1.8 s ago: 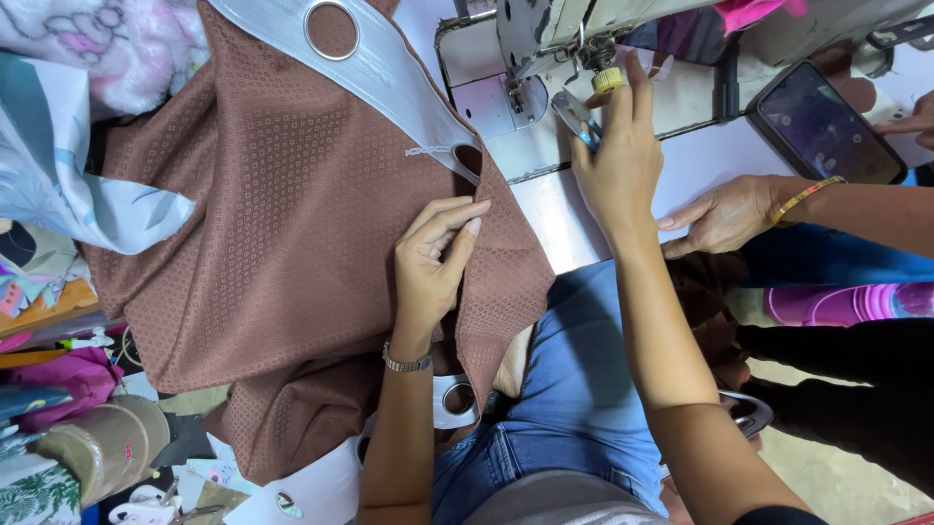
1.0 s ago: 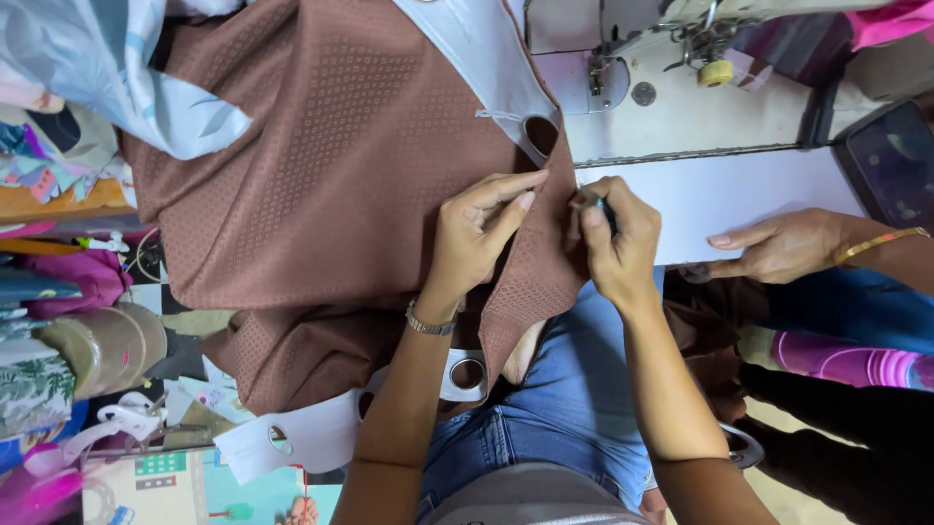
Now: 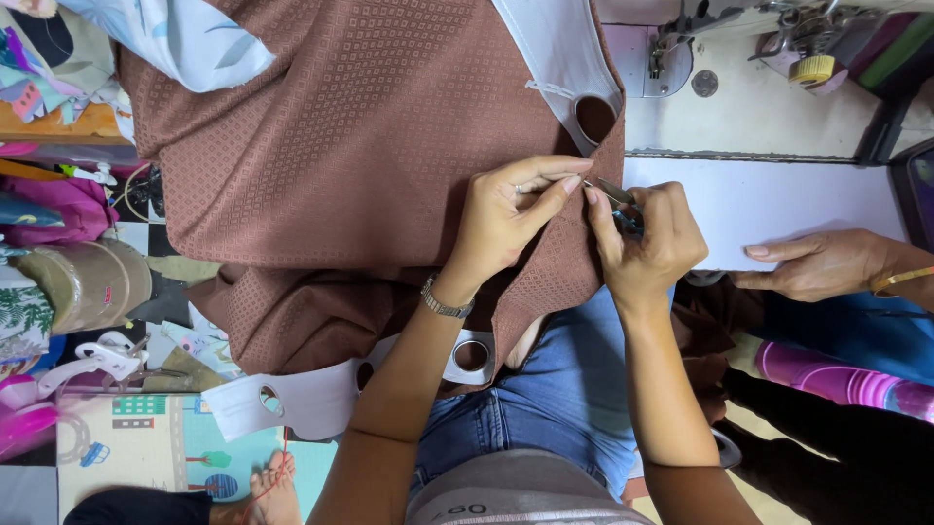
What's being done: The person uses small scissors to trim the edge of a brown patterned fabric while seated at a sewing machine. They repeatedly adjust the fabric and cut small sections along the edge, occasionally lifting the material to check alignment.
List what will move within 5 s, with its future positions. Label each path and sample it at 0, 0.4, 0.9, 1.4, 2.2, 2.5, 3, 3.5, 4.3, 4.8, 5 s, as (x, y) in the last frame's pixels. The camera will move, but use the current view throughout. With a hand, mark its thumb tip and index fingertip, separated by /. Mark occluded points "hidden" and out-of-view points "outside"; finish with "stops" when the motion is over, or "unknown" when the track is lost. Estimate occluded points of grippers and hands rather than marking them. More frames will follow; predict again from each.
small thread snips with turquoise handles: (622, 209) (631, 208) (627, 208) (625, 206) (644, 212) (640, 211) (669, 212) (826, 399) (642, 221) stops
left hand: (573, 180)/(585, 161) (578, 188)/(589, 166) (575, 187)/(588, 165) (576, 188)/(589, 166) (579, 193)/(587, 155) (578, 193)/(586, 158) (576, 189)/(581, 169) (574, 182)/(572, 164) (585, 187)/(587, 162) stops
right hand: (596, 186)/(629, 199) (602, 189)/(631, 203) (597, 187)/(631, 203) (594, 186)/(629, 202) (591, 186)/(604, 189) (602, 186)/(605, 191) (623, 199)/(621, 210) outside (614, 191)/(624, 195) (607, 193)/(620, 197) (617, 194)/(624, 198)

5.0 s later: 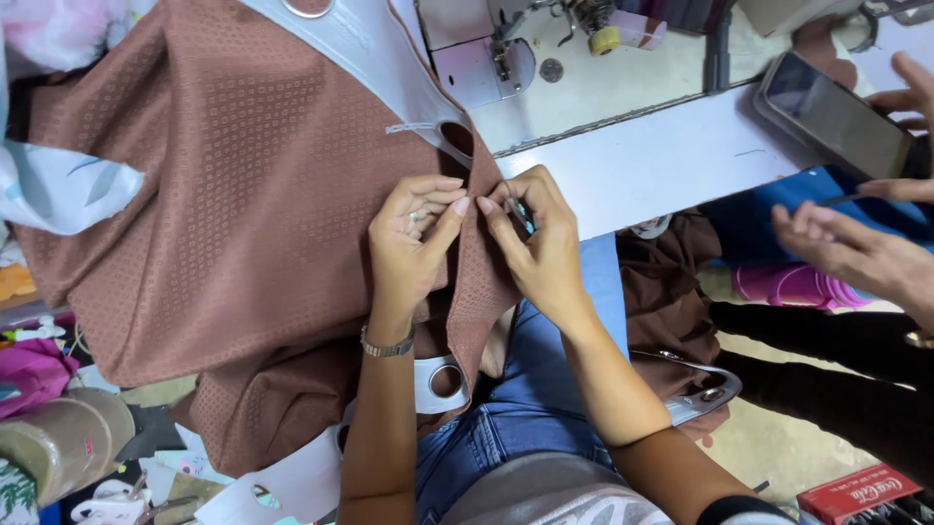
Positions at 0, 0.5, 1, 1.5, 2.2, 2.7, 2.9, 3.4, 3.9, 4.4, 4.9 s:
small thread snips with turquoise handles: (520, 214) (549, 209) (515, 209) (578, 187) (546, 219) (521, 246) (513, 238) (585, 206) (615, 197) (642, 190) (626, 198)
right hand: (484, 200)/(493, 201) (499, 195)/(505, 200) (478, 199)/(485, 203) (537, 188)/(537, 186) (594, 32)/outside (489, 221)/(491, 219) (483, 216)/(493, 200) (565, 185)/(568, 176) (609, 190)/(611, 166) (633, 188)/(649, 157) (606, 182)/(613, 167)

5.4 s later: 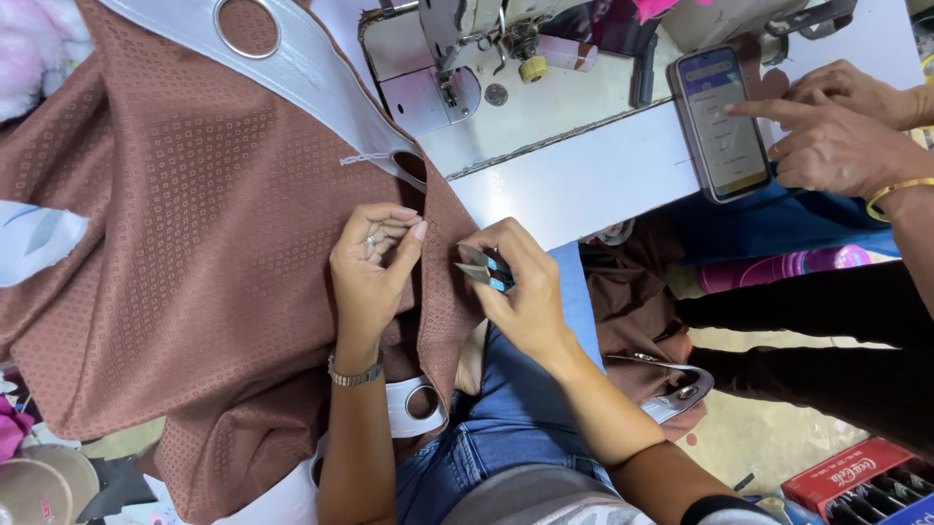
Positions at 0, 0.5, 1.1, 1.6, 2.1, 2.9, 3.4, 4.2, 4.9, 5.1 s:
small thread snips with turquoise handles: (489, 271) (478, 275) (472, 275) (468, 274) (470, 271) (476, 245) (496, 257) (465, 257) stops
right hand: (458, 257)/(459, 254) (450, 260)/(452, 260) (447, 262)/(451, 253) (444, 262)/(448, 254) (444, 252)/(447, 247) (439, 234)/(446, 235) (462, 243)/(472, 247) (437, 250)/(464, 252) (432, 248)/(456, 253) (430, 247)/(453, 255)

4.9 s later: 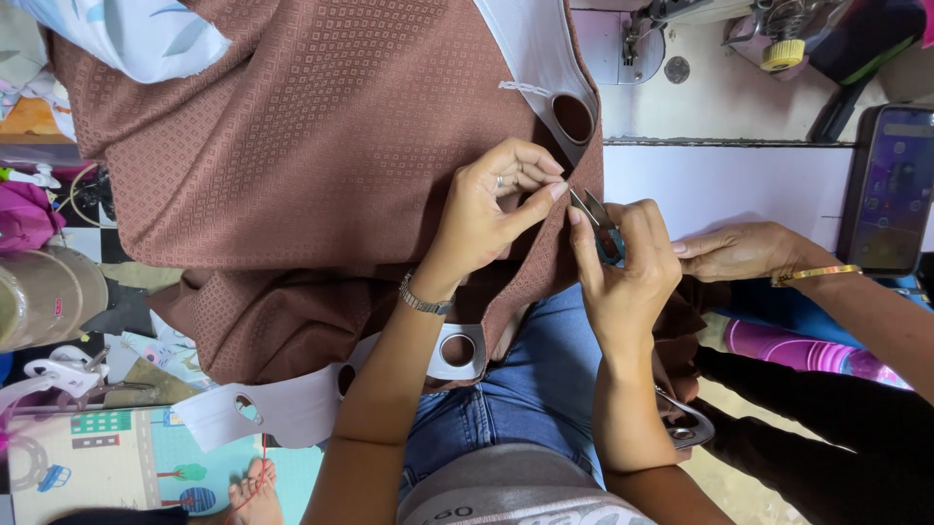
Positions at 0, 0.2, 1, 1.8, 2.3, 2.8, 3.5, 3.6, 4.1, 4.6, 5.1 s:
small thread snips with turquoise handles: (600, 226) (599, 227) (618, 232) (617, 228) (601, 228) (600, 223) (615, 210) (616, 210) (617, 227) (629, 234) (625, 232)
right hand: (575, 205)/(596, 220) (573, 203)/(592, 220) (597, 208)/(607, 219) (591, 214)/(608, 228) (582, 208)/(598, 224) (574, 205)/(592, 220) (584, 189)/(597, 196) (586, 193)/(596, 198) (581, 210)/(591, 217) (591, 199)/(601, 200) (576, 201)/(597, 196)

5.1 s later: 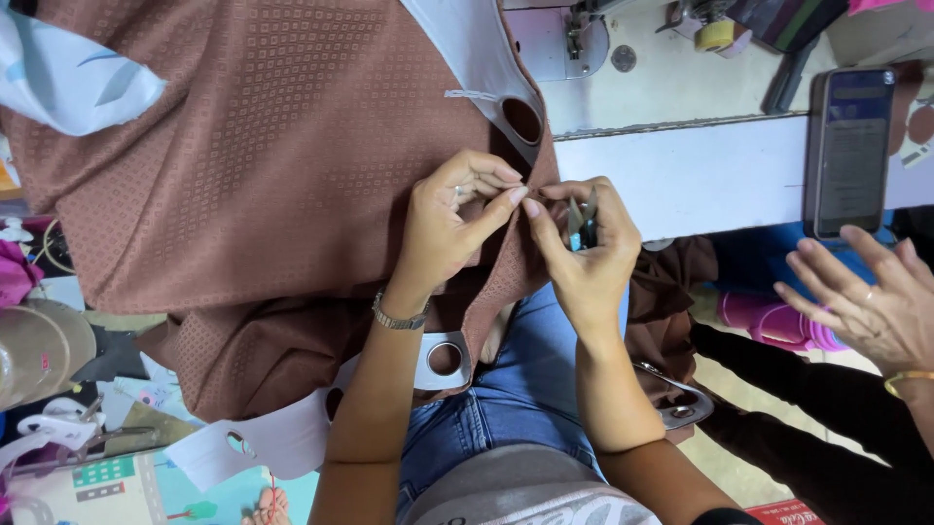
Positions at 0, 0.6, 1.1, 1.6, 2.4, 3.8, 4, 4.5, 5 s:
small thread snips with turquoise handles: (581, 225) (564, 217) (576, 229) (565, 229) (569, 210) (576, 218) (571, 214) (573, 223) (580, 231)
brown patterned curtain fabric with eyelets: (314, 166) (320, 169) (312, 166) (306, 168) (309, 166) (312, 163) (320, 162) (338, 163) (366, 151)
right hand: (529, 199)/(548, 192) (542, 201)/(550, 203) (558, 223)/(564, 215) (543, 217)/(560, 225) (536, 195)/(545, 199) (532, 196)/(547, 197) (538, 197)/(548, 198) (545, 201)/(554, 201) (561, 198)/(561, 206)

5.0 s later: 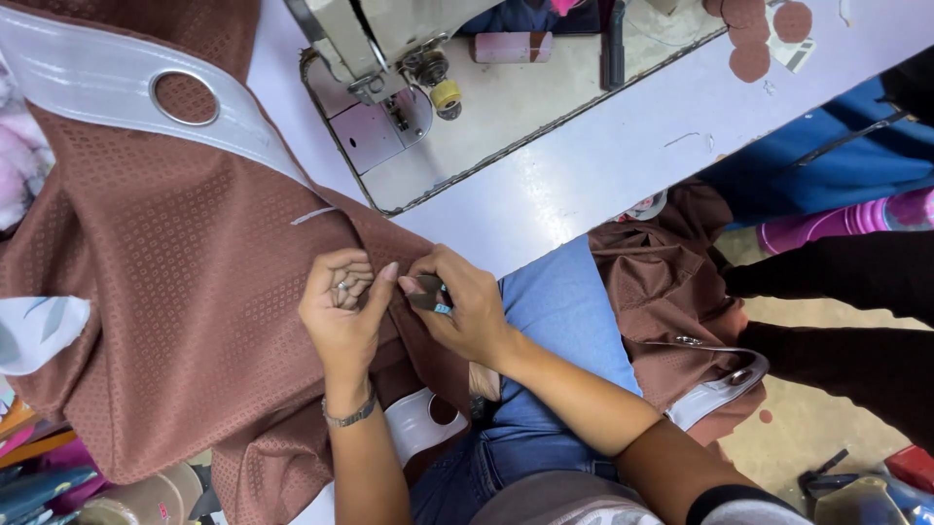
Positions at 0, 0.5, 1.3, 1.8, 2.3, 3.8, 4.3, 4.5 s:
small thread snips with turquoise handles: (432, 296) (432, 282) (423, 283) (549, 54) (541, 114) (519, 105) (509, 101) (511, 100)
brown patterned curtain fabric with eyelets: (197, 318) (199, 316) (186, 333) (181, 333) (184, 330) (180, 323) stops
left hand: (392, 267)/(364, 254) (379, 273)/(355, 253) (367, 282)/(367, 283) (362, 284)/(364, 291) (363, 286)/(364, 296) (358, 284)/(360, 288) stops
right hand: (398, 277)/(407, 281) (406, 265)/(414, 272) (390, 280)/(408, 281) (548, 73)/(563, 29) (540, 115)/(559, 103) (517, 112)/(531, 86) (488, 93)/(515, 55) (495, 94)/(517, 61)

